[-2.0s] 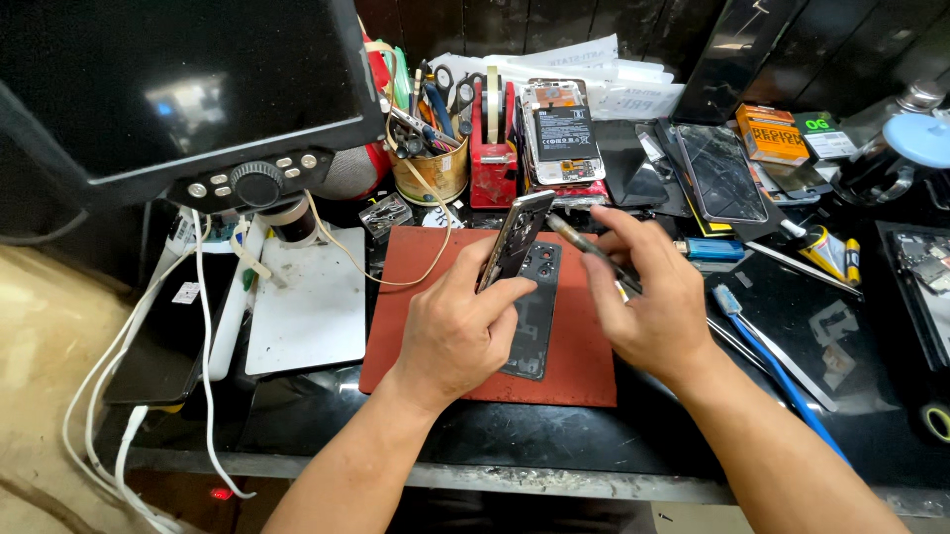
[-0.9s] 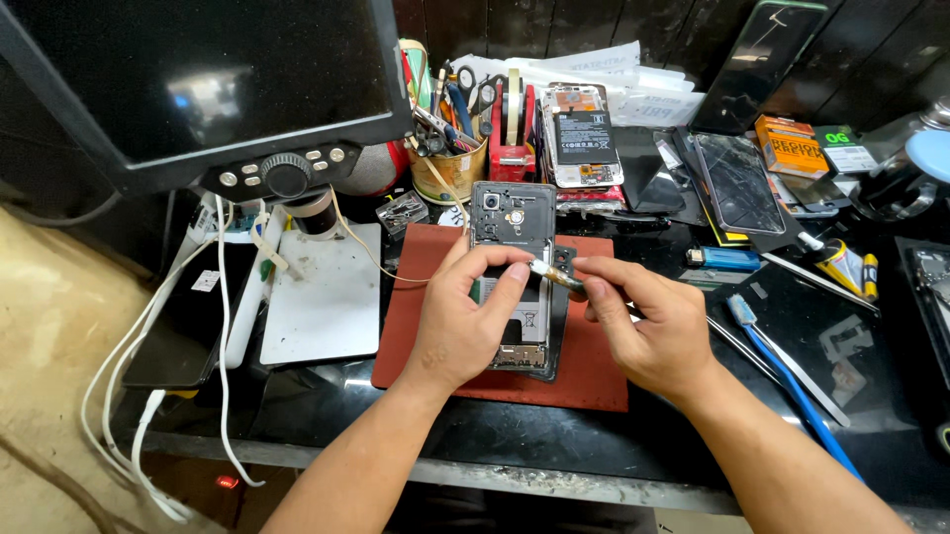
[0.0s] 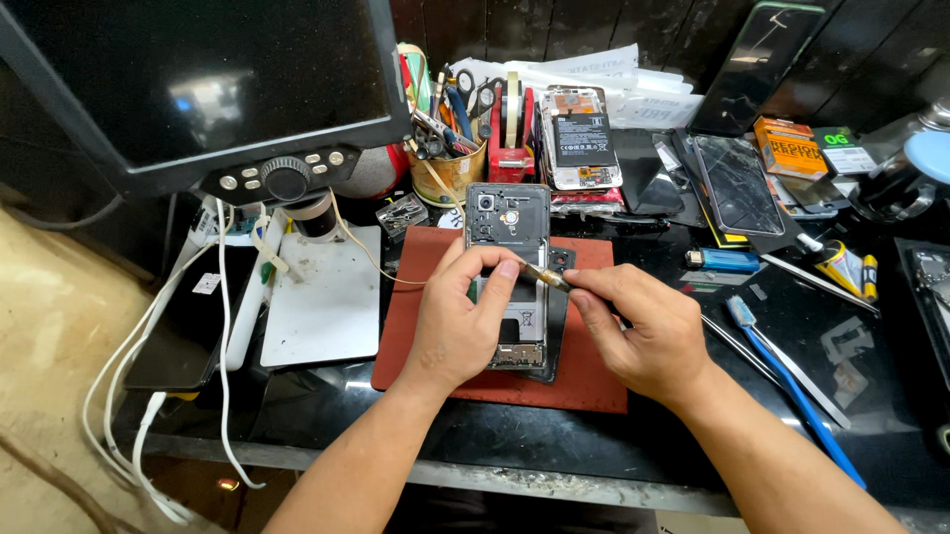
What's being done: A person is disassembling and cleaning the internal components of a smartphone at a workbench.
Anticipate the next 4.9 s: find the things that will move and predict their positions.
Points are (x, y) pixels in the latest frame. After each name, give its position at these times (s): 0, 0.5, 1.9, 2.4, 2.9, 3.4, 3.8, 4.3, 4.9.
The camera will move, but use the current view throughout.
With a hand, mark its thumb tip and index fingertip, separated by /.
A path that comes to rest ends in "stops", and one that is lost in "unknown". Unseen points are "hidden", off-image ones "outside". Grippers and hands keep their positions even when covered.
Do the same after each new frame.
opened smartphone body: (506, 273) (503, 272) (534, 254) (539, 254) (538, 259) (516, 280) (511, 277) (507, 273) (504, 272)
slim syringe tool: (576, 291) (574, 292) (605, 249) (615, 261) (608, 253) (594, 286) (570, 296) stops
left hand: (511, 263)/(525, 264) (510, 259)/(524, 260) (521, 295)/(549, 289) (532, 293)/(556, 290) (533, 295)/(555, 292) (520, 275)/(536, 258) (525, 272)/(525, 264) (506, 261)/(526, 260) (508, 258)/(525, 260)
right hand: (573, 289)/(562, 278) (575, 292)/(566, 283) (645, 254)/(636, 221) (604, 266)/(632, 210) (634, 256)/(623, 225) (581, 286)/(582, 268) (569, 295)/(564, 292) stops

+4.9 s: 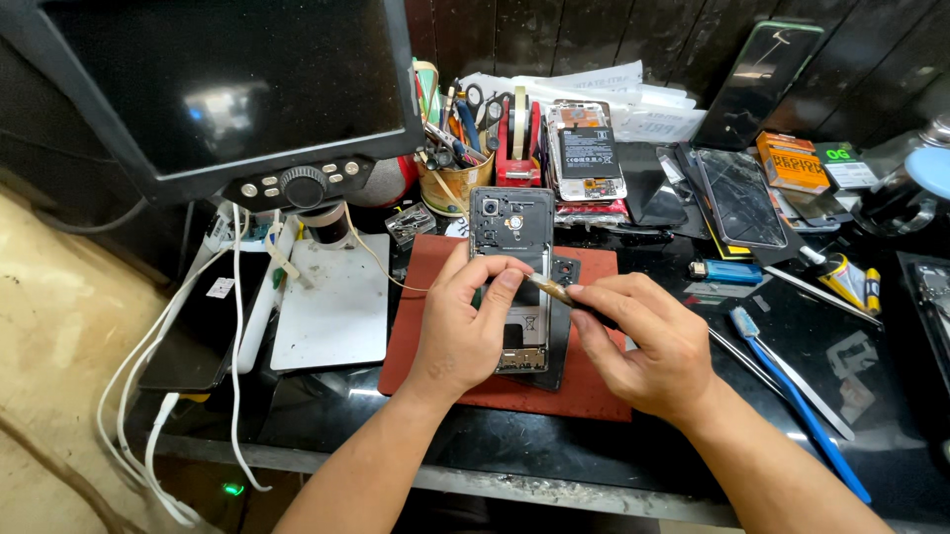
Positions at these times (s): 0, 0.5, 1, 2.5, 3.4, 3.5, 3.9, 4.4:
opened smartphone body: (511, 279) (523, 252) (541, 262) stops
slim syringe tool: (579, 304) (619, 284) (618, 284) (612, 285) (608, 283) (602, 281) stops
left hand: (515, 266)/(532, 268) (515, 290)/(548, 273) (522, 302)/(558, 293) (522, 298)/(556, 293) (525, 302)/(554, 298) stops
right hand: (576, 307)/(570, 293) (611, 286)/(615, 274) (606, 285)/(614, 270) (600, 286)/(612, 267) (598, 289)/(608, 265) (619, 279)/(613, 254) (625, 278)/(608, 248) (603, 285)/(605, 247)

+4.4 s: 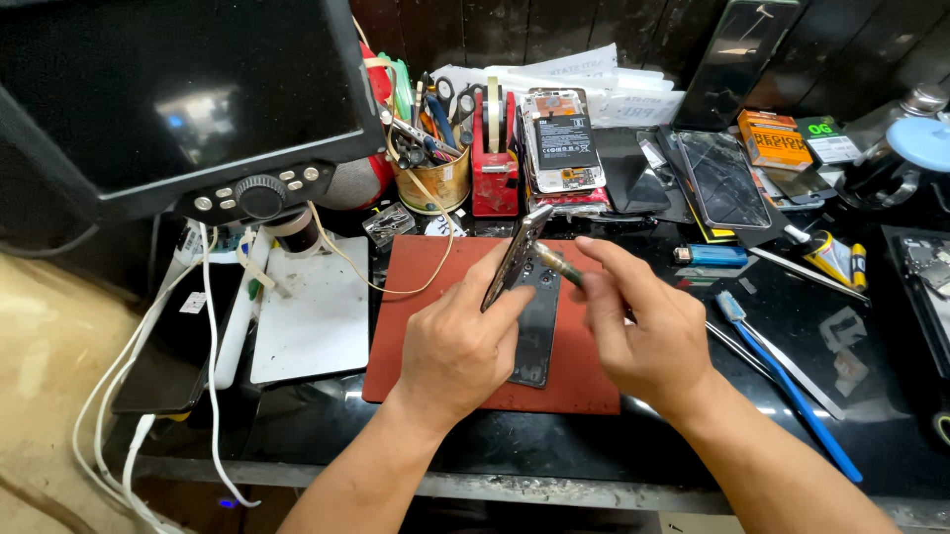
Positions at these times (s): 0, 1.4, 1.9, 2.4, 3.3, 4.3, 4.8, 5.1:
opened smartphone body: (514, 260) (477, 272) (460, 272) stops
slim syringe tool: (570, 273) (587, 240) (582, 260) stops
left hand: (507, 299)/(530, 291) (470, 285)/(501, 269) (456, 276)/(479, 262) stops
right hand: (579, 279)/(578, 240) (605, 247)/(590, 217) (592, 274)/(584, 230) (590, 281)/(585, 236) stops

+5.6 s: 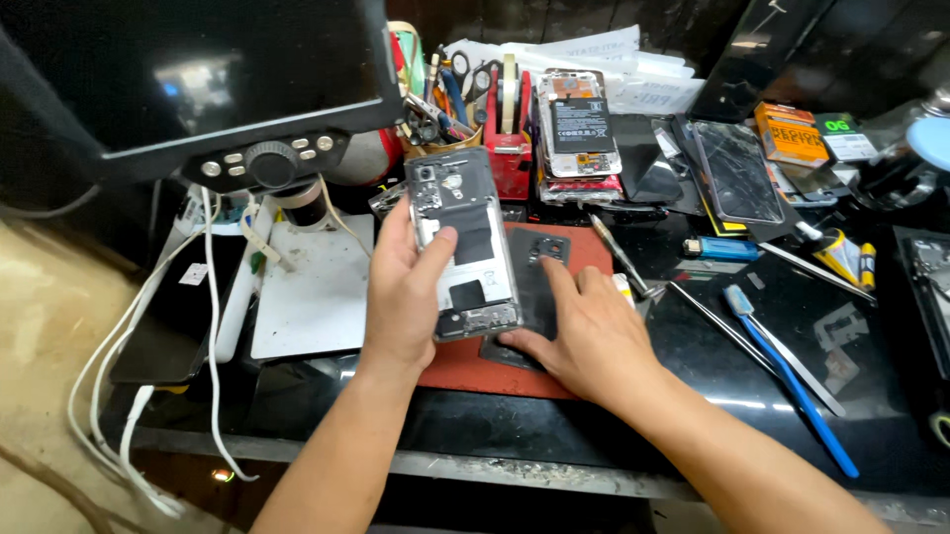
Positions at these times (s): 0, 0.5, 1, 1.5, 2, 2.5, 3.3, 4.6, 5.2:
opened smartphone body: (462, 243) (457, 241) (458, 244) (482, 256) (477, 258) (477, 255) (722, 306) hidden hidden
phone back cover: (530, 294) (524, 282) (541, 262) (488, 240) (481, 250) (476, 246) (815, 287) hidden hidden
left hand: (460, 228)/(428, 184) (441, 223)/(414, 175) (423, 221)/(440, 183) (459, 239)/(495, 208) (478, 253)/(503, 203) (498, 255)/(493, 205) (555, 324)/(544, 238) (560, 299)/(562, 249) (558, 326)/(562, 270)
right hand: (513, 338)/(548, 265) (486, 341)/(529, 232) (545, 287)/(534, 249) (526, 302)/(524, 225) (492, 321)/(500, 239) (492, 326)/(493, 240) (761, 366)/(754, 363) outside outside

